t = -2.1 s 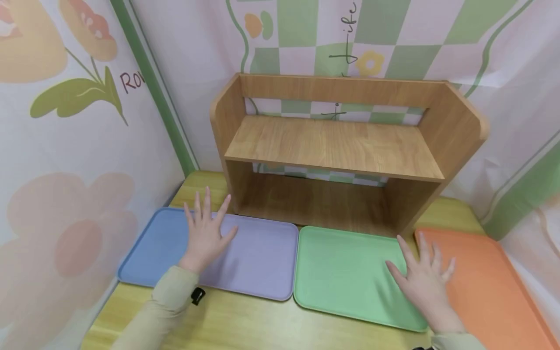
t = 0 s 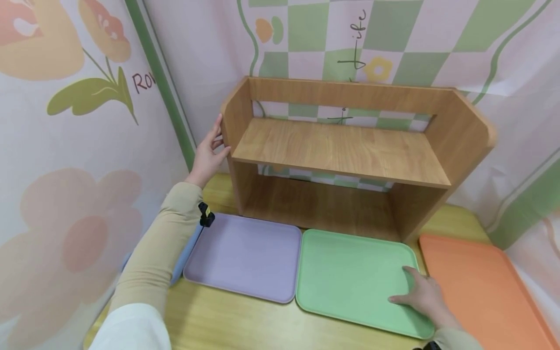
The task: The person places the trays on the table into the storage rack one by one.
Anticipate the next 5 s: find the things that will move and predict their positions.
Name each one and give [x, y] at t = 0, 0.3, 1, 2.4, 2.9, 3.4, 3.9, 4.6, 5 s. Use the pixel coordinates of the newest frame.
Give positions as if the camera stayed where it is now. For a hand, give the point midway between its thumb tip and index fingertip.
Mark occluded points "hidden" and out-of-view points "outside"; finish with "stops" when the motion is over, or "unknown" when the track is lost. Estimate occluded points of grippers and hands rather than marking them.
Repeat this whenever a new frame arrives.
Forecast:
green plastic tray: [357, 279] [360, 278] [366, 278] [361, 246] [360, 212] [355, 191] [351, 173] [329, 165] [323, 163]
right hand: [409, 282] [415, 278] [439, 276] [450, 251] [454, 229] [446, 214] [430, 201] [400, 189] [389, 186]

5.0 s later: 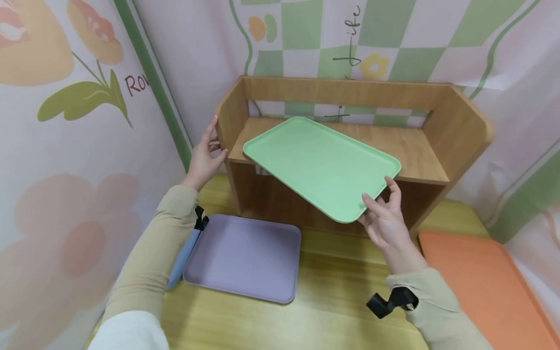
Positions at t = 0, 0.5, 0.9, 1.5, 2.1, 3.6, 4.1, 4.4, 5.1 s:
green plastic tray: [319, 162] [309, 156] [307, 156] [308, 158] [300, 161] [280, 148] stops
right hand: [386, 184] [365, 181] [387, 168] [383, 170] [370, 183] [332, 180] [332, 179] [336, 180] [373, 221]

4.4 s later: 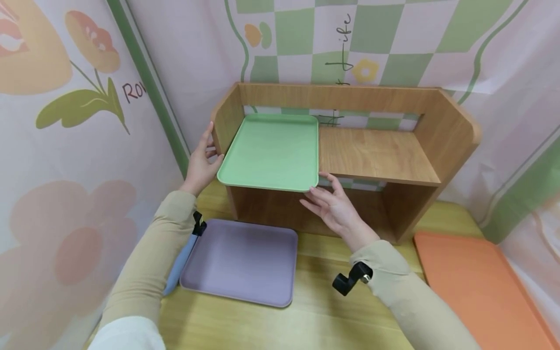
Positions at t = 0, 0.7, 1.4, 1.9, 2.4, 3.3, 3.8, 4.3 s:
orange plastic tray: [476, 294] [476, 294] [476, 294] [476, 294] [476, 294] [475, 292] [461, 290] [456, 288]
right hand: [327, 180] [363, 220] [428, 251] unknown

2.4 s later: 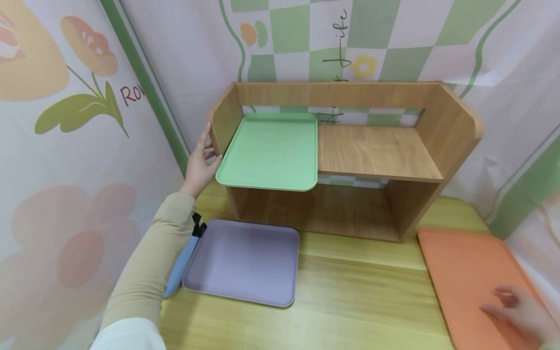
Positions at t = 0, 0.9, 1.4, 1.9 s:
orange plastic tray: [481, 292] [480, 291] [465, 290] [460, 286]
right hand: [497, 295] [507, 302] [491, 296] [496, 298]

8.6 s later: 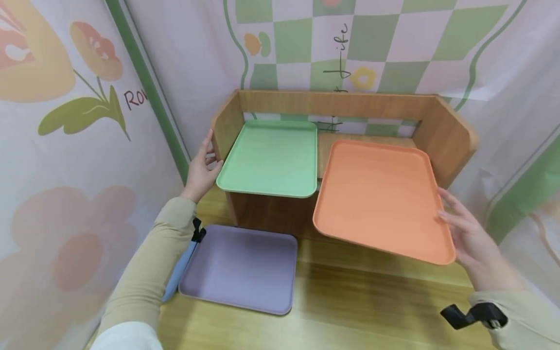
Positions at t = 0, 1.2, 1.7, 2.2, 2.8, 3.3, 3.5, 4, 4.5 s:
orange plastic tray: [382, 195] hidden [375, 182] [376, 172] [376, 165] stops

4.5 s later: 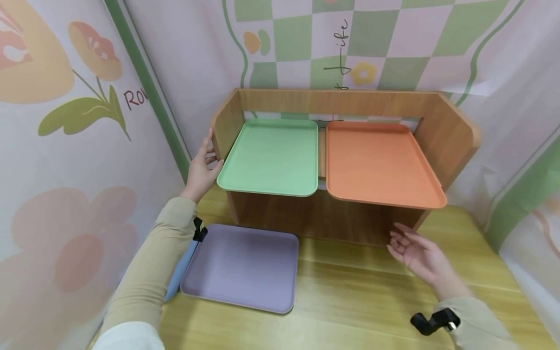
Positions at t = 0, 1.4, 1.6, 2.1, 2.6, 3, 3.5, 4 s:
purple plastic tray: [242, 266] [242, 266] [242, 266] [243, 266] [244, 267] [251, 269] [260, 269] [266, 272]
right hand: [413, 229] [316, 260] [308, 263] [304, 265] [307, 267] [314, 269] [320, 265] [321, 266]

